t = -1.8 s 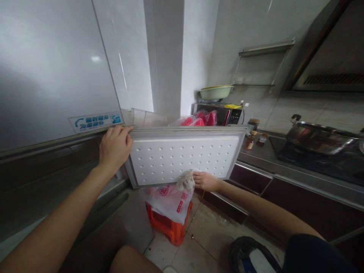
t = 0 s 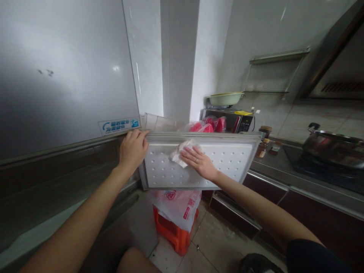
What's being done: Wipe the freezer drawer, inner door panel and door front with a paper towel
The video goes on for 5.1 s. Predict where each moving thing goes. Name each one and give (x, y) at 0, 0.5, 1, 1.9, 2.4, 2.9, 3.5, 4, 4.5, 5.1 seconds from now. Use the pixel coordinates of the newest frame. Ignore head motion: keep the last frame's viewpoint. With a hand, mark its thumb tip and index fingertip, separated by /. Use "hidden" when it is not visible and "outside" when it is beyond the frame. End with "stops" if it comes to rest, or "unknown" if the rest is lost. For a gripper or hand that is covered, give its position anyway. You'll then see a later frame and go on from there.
white paper towel: (182, 153) (175, 184) (169, 143) (156, 144) (151, 188) (135, 158) (138, 172) (135, 154) (142, 190) (133, 157)
silver freezer door with white dimpled lining: (197, 162) (199, 162) (199, 162) (201, 162) (202, 164) (204, 164) stops
left hand: (146, 139)/(149, 133) (145, 139)/(149, 133) (145, 139)/(148, 133) (139, 133)/(145, 129) (141, 131)/(145, 132) (141, 129)/(143, 133) (141, 130)/(144, 133) (141, 130)/(143, 133) (141, 130)/(144, 133) (140, 126)/(142, 128)
right hand: (189, 164)/(179, 159) (184, 190)/(179, 188) (179, 153)/(169, 146) (165, 155)/(156, 150) (158, 192)/(153, 189) (141, 151)/(138, 148) (149, 173)/(148, 168) (145, 156)/(141, 154) (150, 193)/(152, 193) (145, 155)/(143, 154)

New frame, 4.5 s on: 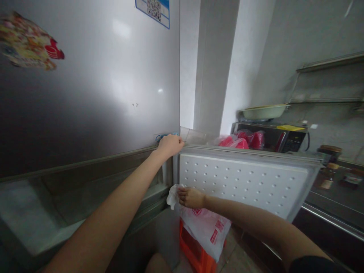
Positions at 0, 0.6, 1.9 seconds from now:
white paper towel: (173, 196) (171, 164) (211, 200)
left hand: (180, 142)/(181, 144) (179, 139)/(180, 140) (170, 156)/(174, 153)
right hand: (180, 201)/(182, 201) (181, 164)/(179, 162) (212, 191)/(213, 194)

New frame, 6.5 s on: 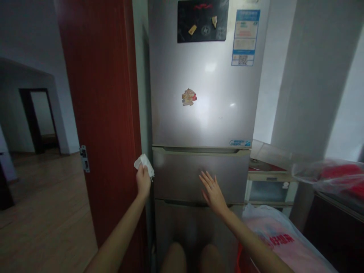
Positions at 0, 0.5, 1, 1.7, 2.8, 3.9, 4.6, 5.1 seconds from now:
white paper towel: (144, 165) (151, 152) (152, 153) (196, 157) (245, 179) (243, 173) (244, 166) (248, 158)
left hand: (146, 166)/(148, 161) (161, 158)/(157, 150) (165, 156)/(158, 148) (205, 163)/(207, 152) (245, 187)/(251, 184) (247, 182)/(253, 181) (244, 174)/(253, 172) (247, 168)/(253, 164)
right hand: (205, 187)/(199, 175) (218, 199)/(213, 188) (245, 181)/(244, 174) (243, 184)/(240, 178) (257, 201)/(248, 198) (250, 208)/(242, 204) stops

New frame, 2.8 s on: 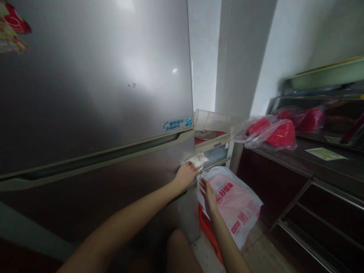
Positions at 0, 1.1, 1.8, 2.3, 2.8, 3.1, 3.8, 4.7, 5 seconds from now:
white paper towel: (195, 162) (190, 161) (192, 150) (194, 141) (196, 166) (195, 177) (192, 146) (184, 173) (182, 147)
left hand: (196, 172)/(201, 165) (195, 172)/(202, 166) (192, 160)/(201, 154) (194, 154)/(199, 147) (196, 179)/(200, 174) (195, 188)/(199, 184) (191, 160)/(197, 154) (182, 182)/(187, 180) (180, 159)/(189, 154)
right hand: (208, 182)/(201, 178) (203, 189)/(196, 185) stops

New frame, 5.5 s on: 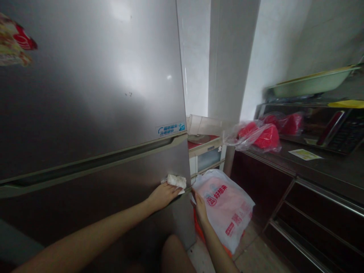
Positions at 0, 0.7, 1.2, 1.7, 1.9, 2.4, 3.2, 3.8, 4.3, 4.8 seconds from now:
white paper towel: (176, 182) (174, 158) (177, 178) (172, 184) (165, 158) (174, 177) (168, 162) (174, 176) (181, 187) (170, 187)
left hand: (175, 194)/(181, 190) (170, 168)/(179, 163) (174, 190)/(181, 184) (169, 192)/(176, 187) (162, 169)/(171, 162) (172, 189)/(178, 183) (159, 172)/(170, 167) (167, 186)/(176, 183) (170, 185)/(169, 186) (165, 177)/(164, 184)

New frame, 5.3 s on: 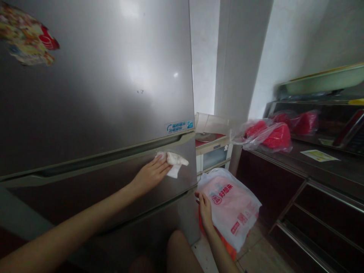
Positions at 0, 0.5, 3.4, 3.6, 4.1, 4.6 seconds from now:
white paper towel: (173, 162) (173, 163) (165, 158) (189, 148) (162, 155) (164, 184)
left hand: (165, 173)/(174, 168) (164, 172)/(170, 169) (66, 228)/(35, 220) (65, 222)/(42, 220) (64, 225)/(50, 220) unknown
right hand: (200, 194)/(196, 193) (178, 183)/(171, 177) (163, 157)/(163, 156) (185, 147)/(184, 147) (160, 154)/(160, 153) (161, 190)/(161, 190)

